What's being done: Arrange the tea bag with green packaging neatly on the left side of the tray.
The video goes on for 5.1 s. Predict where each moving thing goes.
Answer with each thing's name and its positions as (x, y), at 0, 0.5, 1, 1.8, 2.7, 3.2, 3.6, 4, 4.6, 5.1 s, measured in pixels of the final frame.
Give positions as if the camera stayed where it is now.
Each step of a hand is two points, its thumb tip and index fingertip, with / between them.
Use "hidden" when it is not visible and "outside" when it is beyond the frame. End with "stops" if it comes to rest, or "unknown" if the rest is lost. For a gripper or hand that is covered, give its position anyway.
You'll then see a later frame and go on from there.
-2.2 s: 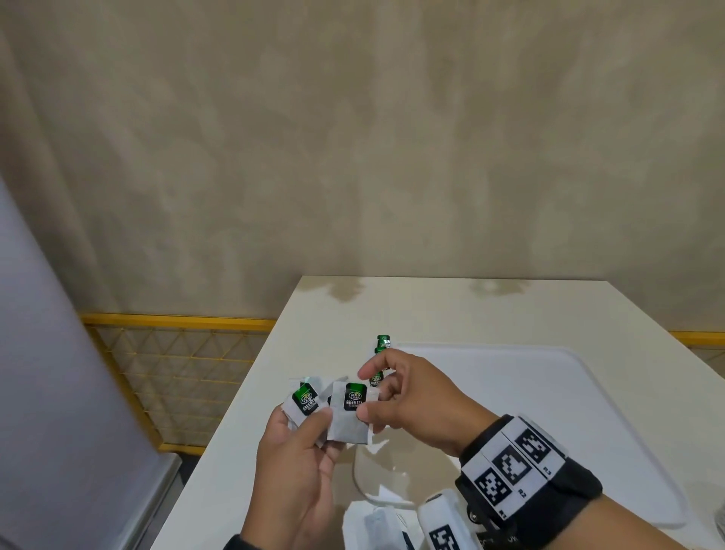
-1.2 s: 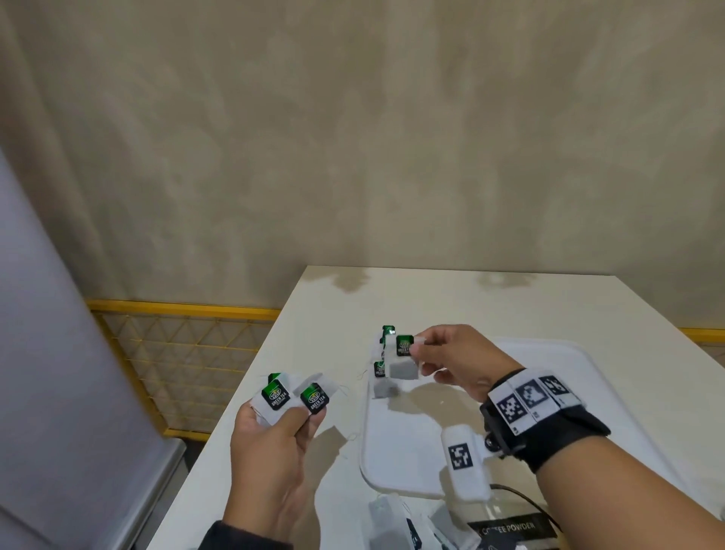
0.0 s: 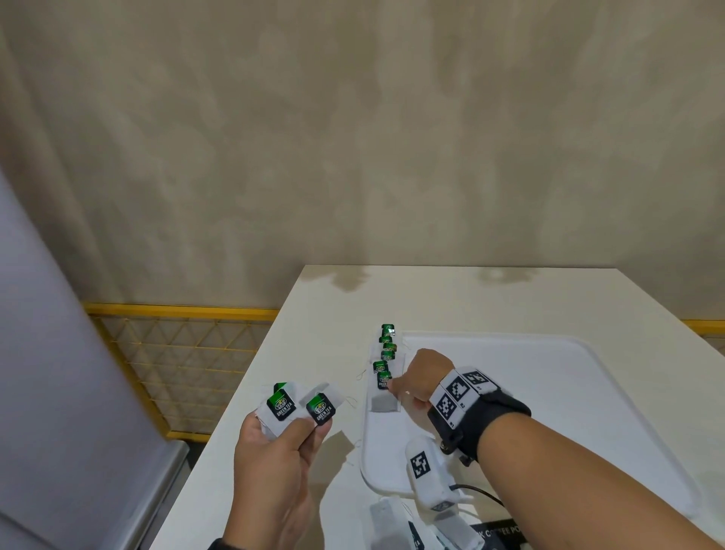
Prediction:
tea bag with green tag: (321, 407) (344, 401) (348, 408) (402, 389) (382, 401) (383, 404) (383, 396) (382, 389) stops
tea bag with green tag: (279, 408) (299, 406) (295, 403) (297, 415) (307, 424) (315, 425) (341, 407) (376, 420) (382, 412) (384, 416)
tea bag with green tag: (281, 388) (302, 381) (302, 379) (298, 392) (310, 399) (318, 402) (314, 412) (311, 418) (304, 421) (318, 418)
left hand: (312, 415)/(294, 384) (336, 411)/(309, 386) (320, 398)/(306, 377) (317, 419)/(306, 394) (328, 433)/(317, 402) (322, 433)/(325, 406) (344, 418)/(331, 395) (309, 409)/(321, 407) (288, 408)/(304, 404) (305, 410)/(317, 411)
right hand: (392, 385)/(411, 388) (347, 394)/(350, 377) (357, 402)/(348, 386) (408, 386)/(416, 387) (387, 398)/(397, 396) (390, 402)/(404, 385) (341, 417)/(355, 393) (378, 421)/(404, 419) (385, 411)/(403, 419) (388, 405)/(409, 402)

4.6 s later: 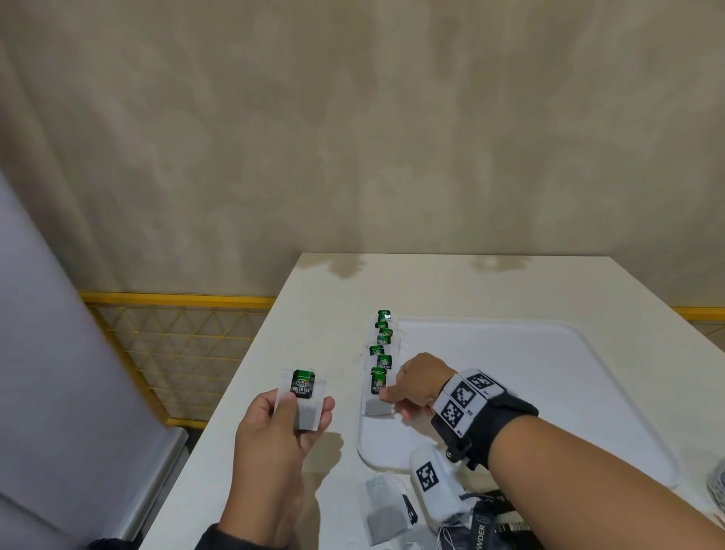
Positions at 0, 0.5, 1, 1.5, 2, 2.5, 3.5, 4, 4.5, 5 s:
tea bag with green tag: (302, 399) (316, 395) (357, 395) (380, 410) (378, 410) (378, 417) stops
tea bag with green tag: (387, 507) (387, 507) (387, 507) (387, 507) (387, 507) (387, 507) (371, 529) (334, 503) outside outside
tea bag with green tag: hidden hidden hidden hidden hidden outside outside outside outside (380, 549)
left hand: (287, 389)/(302, 384) (303, 390)/(314, 391) (341, 395)/(343, 384) (312, 402)/(313, 389) (310, 407)/(310, 391) (286, 427)/(288, 410) (313, 523)/(320, 534) (349, 539)/(353, 540) outside outside
right hand: (381, 393)/(399, 400) (383, 387)/(404, 383) (359, 402)/(378, 408) (385, 412)/(401, 424) (392, 410)/(412, 416) (399, 416)/(416, 432) (375, 512)/(381, 498) (359, 537)/(359, 524) outside outside

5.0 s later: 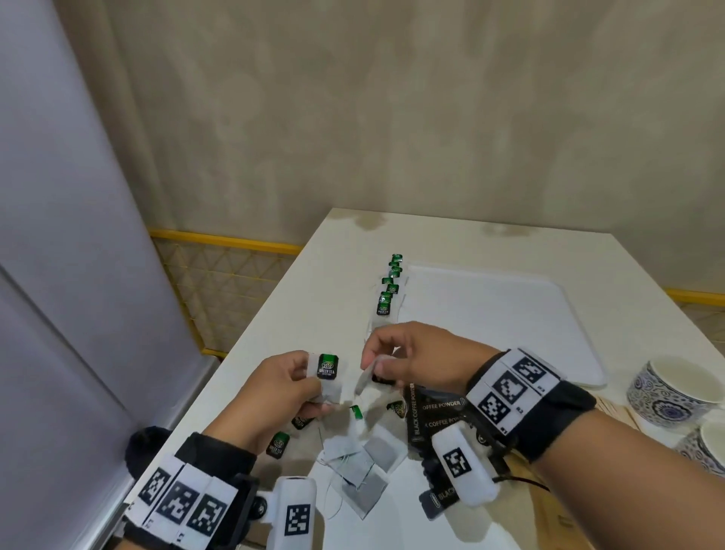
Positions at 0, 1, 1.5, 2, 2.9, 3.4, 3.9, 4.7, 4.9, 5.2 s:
tea bag with green tag: (327, 376) (270, 400) hidden hidden hidden hidden hidden hidden hidden hidden
tea bag with green tag: (301, 423) (301, 423) (298, 421) (297, 399) (261, 359) (300, 307) (385, 297) (342, 283) (341, 289) (307, 299)
tea bag with green tag: (276, 449) (276, 449) (296, 464) (302, 430) (277, 383) (324, 322) (403, 315) (367, 293) (364, 299) (332, 306)
tea bag with green tag: hidden hidden hidden (333, 404) (326, 397) (367, 318) (420, 352) (399, 313) (407, 316) (411, 309)
left hand: (317, 390)/(333, 378) (258, 410)/(265, 404) (280, 458)/(287, 430) (291, 426)/(285, 419) (280, 387)/(284, 374) (321, 323)/(324, 318) (396, 307)/(409, 318) (389, 312)/(373, 289) (382, 314)/(370, 298) (337, 313)/(335, 306)
right hand: (370, 368)/(364, 370) (342, 436)/(313, 392) (334, 445)/(290, 383) (357, 435)/(328, 388) (330, 389)/(326, 381) (367, 330)/(374, 320) (437, 344)/(431, 334) (413, 313)/(412, 325) (418, 323)/(420, 328) (421, 315)/(425, 324)

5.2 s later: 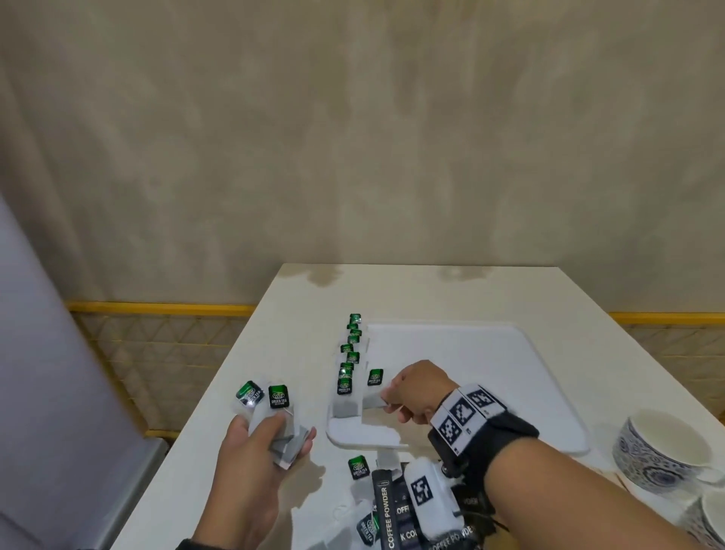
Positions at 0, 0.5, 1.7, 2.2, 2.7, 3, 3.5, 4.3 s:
tea bag with green tag: hidden hidden (307, 386) (312, 377) (317, 378) (329, 368) (329, 372) (331, 377)
tea bag with green tag: (248, 398) (233, 408) (283, 368) (289, 358) (296, 360) (312, 350) (331, 336) (386, 333)
tea bag with green tag: (279, 408) (262, 422) (363, 354) (387, 326) (381, 325) (380, 324) (379, 314) (379, 314)
tea bag with green tag: (374, 388) (344, 404) stops
left hand: (285, 414)/(284, 403) (268, 426)/(267, 410) (303, 379)/(312, 370) (304, 369)/(312, 363) (314, 371)/(321, 366) (327, 371)/(336, 360) (347, 357)/(351, 339) (333, 383)/(329, 365)
right hand: (386, 395)/(391, 408) (353, 413)/(360, 420) (367, 356)/(380, 361) (398, 326)/(402, 333) (389, 326)/(400, 333) (387, 321)/(395, 331) (343, 354)/(348, 345) (396, 330)/(400, 336)

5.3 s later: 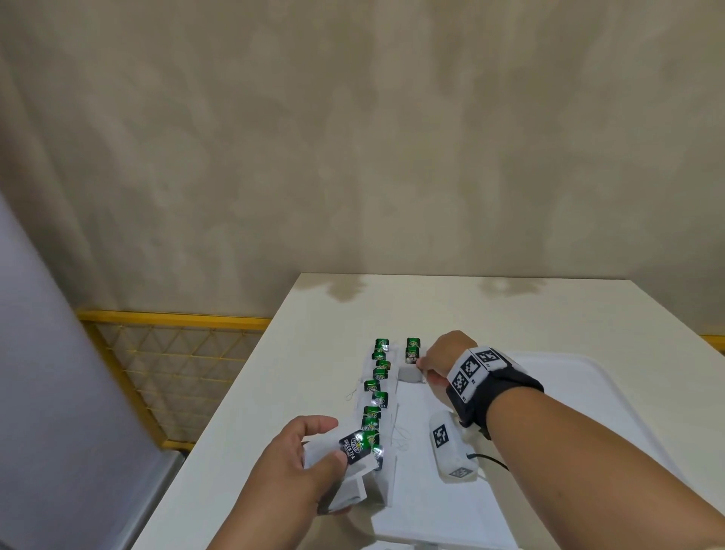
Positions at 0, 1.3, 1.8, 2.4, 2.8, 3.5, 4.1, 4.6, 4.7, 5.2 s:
tea bag with green tag: (346, 450) (370, 382) (417, 375) (410, 372) (409, 375) (410, 366) stops
tea bag with green tag: hidden (343, 444) (325, 459) (322, 466) (328, 461) (358, 442) (415, 386) stops
left hand: (339, 460)/(337, 431) (355, 431)/(340, 411) (332, 450)/(321, 421) (333, 455)/(320, 426) (337, 464)/(327, 423) (347, 447)/(329, 415) (320, 459)/(312, 441) (324, 463)/(317, 446) (324, 465)/(316, 446) (304, 463)/(310, 450)
right hand: (426, 356)/(429, 363) (384, 400)/(404, 388) (426, 376)/(430, 367) (421, 373)/(427, 352) (417, 369)/(426, 345) (367, 454)/(384, 461) (422, 388)/(441, 399) (418, 393)/(439, 398) (419, 395)/(438, 399) (399, 419)/(412, 427)

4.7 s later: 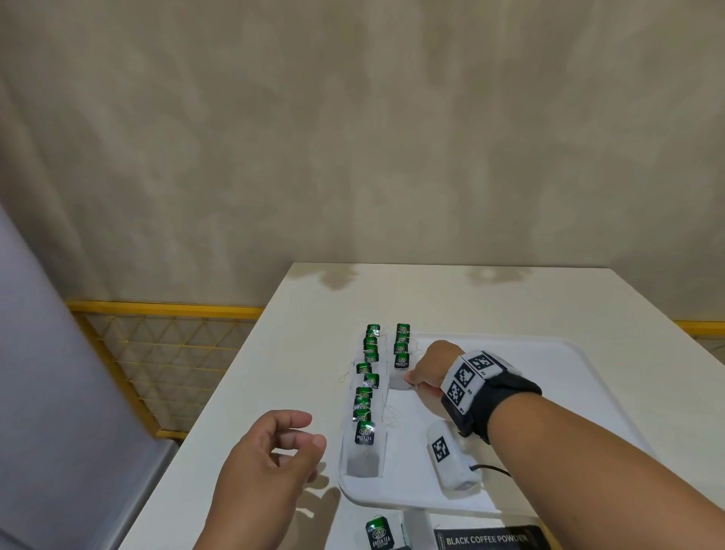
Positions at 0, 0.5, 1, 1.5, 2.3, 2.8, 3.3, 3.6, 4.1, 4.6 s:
bunch of white tea bags: hidden outside outside outside outside outside outside (359, 460) (352, 440) (347, 453)
left hand: (319, 438)/(312, 421) (301, 435)/(306, 424) outside outside outside outside outside/(407, 541) (371, 476)/(368, 433) (362, 456)/(357, 422) (377, 461)/(375, 415)
right hand: (409, 376)/(427, 380) (389, 396)/(401, 403) outside/(369, 549) outside outside outside outside (417, 420)/(402, 414) (419, 418)/(426, 415) (376, 461)/(376, 461)

